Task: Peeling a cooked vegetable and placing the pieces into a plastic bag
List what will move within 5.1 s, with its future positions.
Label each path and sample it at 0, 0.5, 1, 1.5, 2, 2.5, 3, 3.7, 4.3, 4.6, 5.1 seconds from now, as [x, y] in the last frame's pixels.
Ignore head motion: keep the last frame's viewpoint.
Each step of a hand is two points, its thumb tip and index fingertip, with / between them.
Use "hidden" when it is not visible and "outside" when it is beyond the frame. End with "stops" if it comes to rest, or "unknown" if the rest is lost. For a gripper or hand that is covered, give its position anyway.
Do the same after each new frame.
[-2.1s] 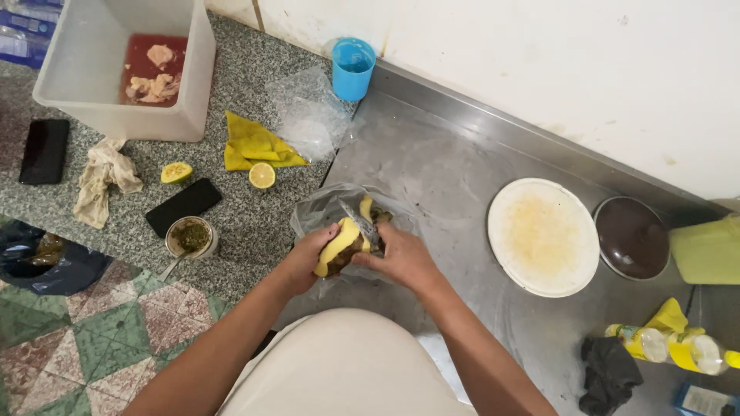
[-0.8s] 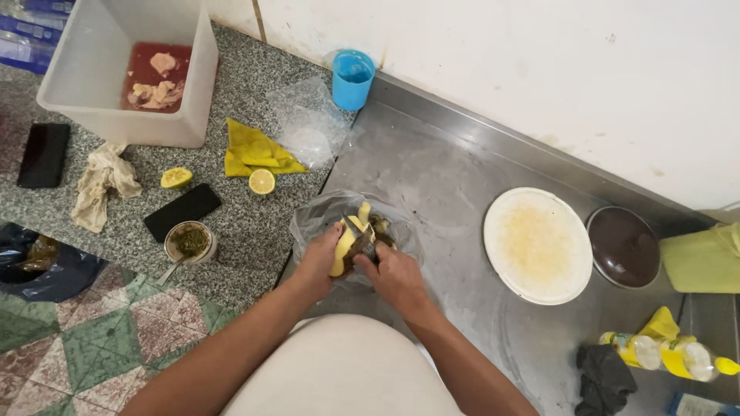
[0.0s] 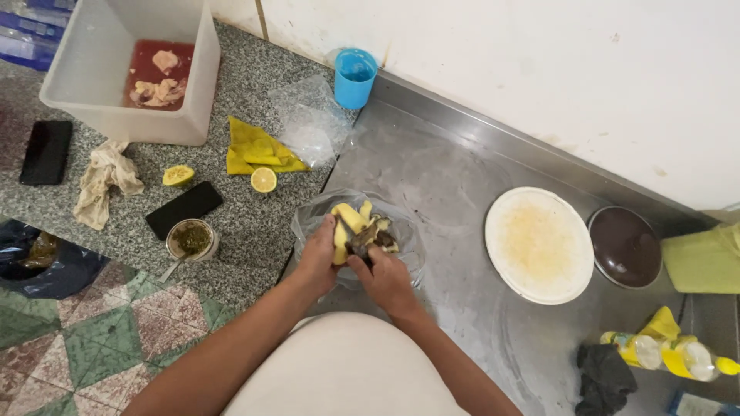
kitchen knife: [356, 243] [367, 228] [374, 224] [369, 230] [364, 232] [361, 236] [355, 246] [361, 234] [357, 234] [361, 233] [353, 240]
left hand: [333, 209]/[349, 224] [320, 211]/[333, 226] [325, 213]/[341, 215] [329, 213]/[347, 222] [333, 208]/[347, 215] [339, 212]/[352, 211] [333, 216]/[350, 218] [331, 215]/[347, 224] stops
right hand: [347, 258]/[368, 265] [347, 244]/[373, 247] [351, 246]/[379, 249] [354, 245]/[376, 247] [342, 259]/[377, 238] [345, 259]/[370, 246] [347, 258]/[366, 257] [342, 254]/[373, 234] [340, 254]/[365, 245] [341, 256]/[368, 240] [340, 256]/[361, 263]

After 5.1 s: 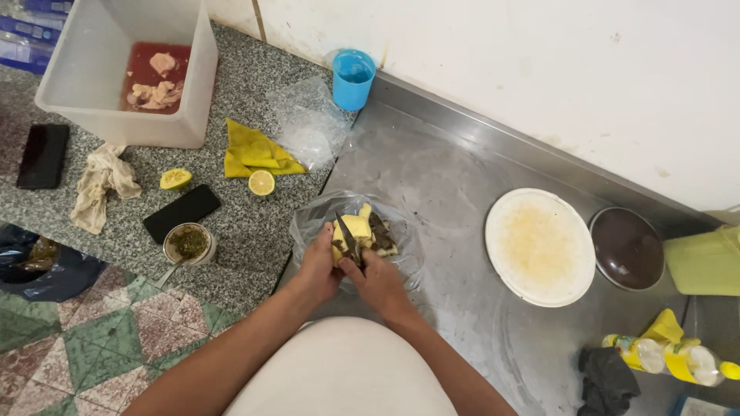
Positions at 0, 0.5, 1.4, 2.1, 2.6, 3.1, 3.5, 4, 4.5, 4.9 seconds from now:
peeled yellow root vegetable: [350, 236] [341, 228] [335, 225] [334, 228] [308, 243] [310, 246] [335, 252] [509, 276] [545, 251] [535, 262]
kitchen knife: [351, 244] [340, 243] [354, 234] [332, 247] [357, 254] [382, 287] outside [505, 397] [532, 380] [532, 380]
dark gray cloth: [607, 380] [607, 380] [607, 380] [607, 380] [607, 380] [607, 380] [607, 380] [607, 380] [607, 380] [591, 381]
left hand: [332, 219]/[346, 231] [323, 220]/[329, 222] [323, 221]/[322, 211] [313, 237]/[309, 225] [283, 236]/[294, 227] [292, 246]/[297, 230] [321, 255]/[327, 232] [492, 292]/[520, 265] [528, 263]/[551, 256] [521, 297]/[539, 284]
right hand: [338, 261]/[360, 267] [343, 255]/[358, 269] [335, 251]/[367, 232] [333, 265]/[352, 271] [373, 241]/[352, 273] [370, 285]/[368, 303] outside outside/[514, 403] [564, 395]/[605, 383] [595, 388]/[614, 383]

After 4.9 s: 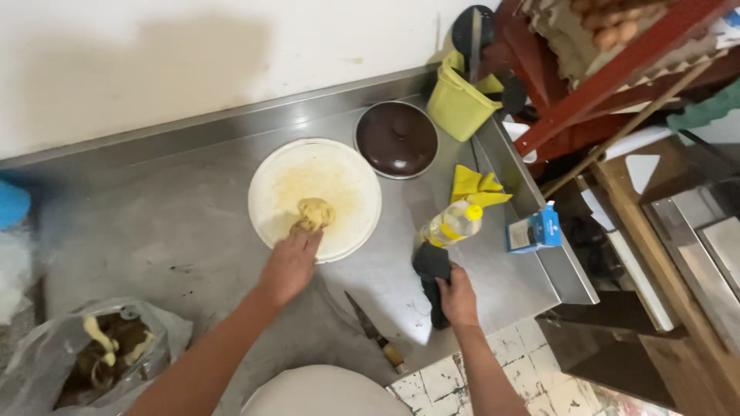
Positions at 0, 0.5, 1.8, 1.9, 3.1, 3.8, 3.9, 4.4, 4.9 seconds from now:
dark gray cloth: [432, 277] [323, 371] outside outside [421, 327] [427, 296] stops
clear plastic bag with peels: [102, 356] [102, 356] [102, 356] [102, 356] [102, 356] [102, 356] [125, 352] [115, 346] [115, 364]
left hand: [316, 263]/[322, 239] [357, 377]/[374, 337] outside outside outside/[287, 386] outside [35, 406]/outside outside [83, 411]/[86, 407]
right hand: [438, 280]/[451, 263] [369, 337]/[342, 337] unknown

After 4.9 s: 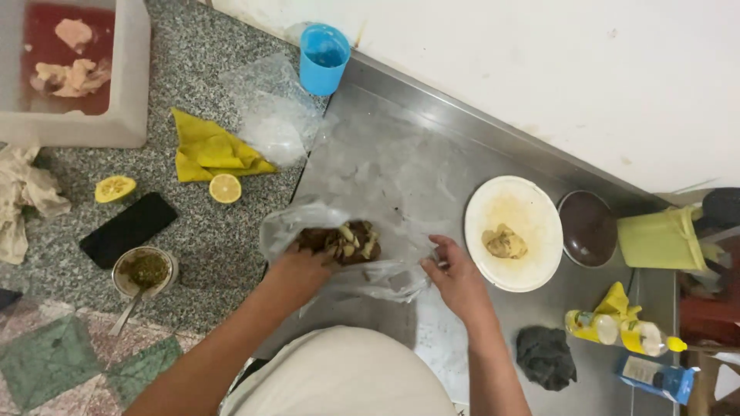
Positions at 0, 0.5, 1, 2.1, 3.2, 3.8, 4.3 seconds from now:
clear plastic bag with peels: [341, 251] [337, 259] [337, 259] [337, 259] [339, 267] [348, 272] [350, 268]
left hand: [318, 273]/[325, 272] [322, 281]/[326, 289] [336, 277]/[330, 285] [340, 289]/[352, 265] [339, 293]/[343, 267] [348, 305]/[350, 270] [346, 294]/[346, 254]
right hand: [425, 264]/[433, 241] outside outside [515, 293]/[477, 254] [406, 308]/[401, 297] [411, 308]/[415, 280] [423, 302]/[426, 273]

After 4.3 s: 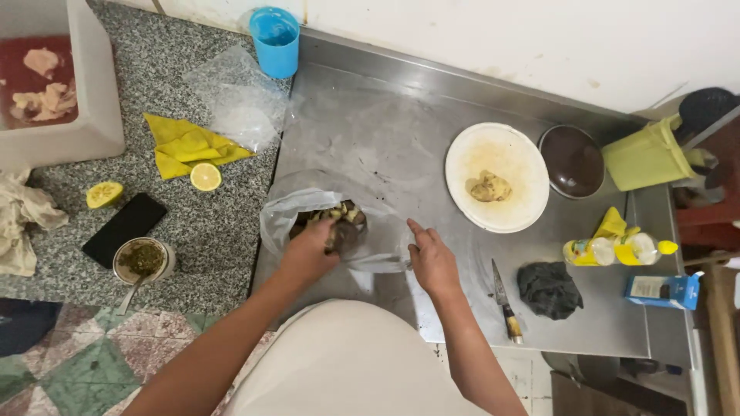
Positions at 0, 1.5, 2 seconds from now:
kitchen knife: [504, 303] [368, 245] [355, 237]
unpeeled brown root vegetable: [340, 237] [319, 256] [327, 260]
left hand: [337, 254]/[332, 219] [307, 246]/[315, 234] [321, 254]/[332, 243]
right hand: [412, 250]/[410, 223] [363, 256]/[364, 256] [353, 267]/[356, 247]

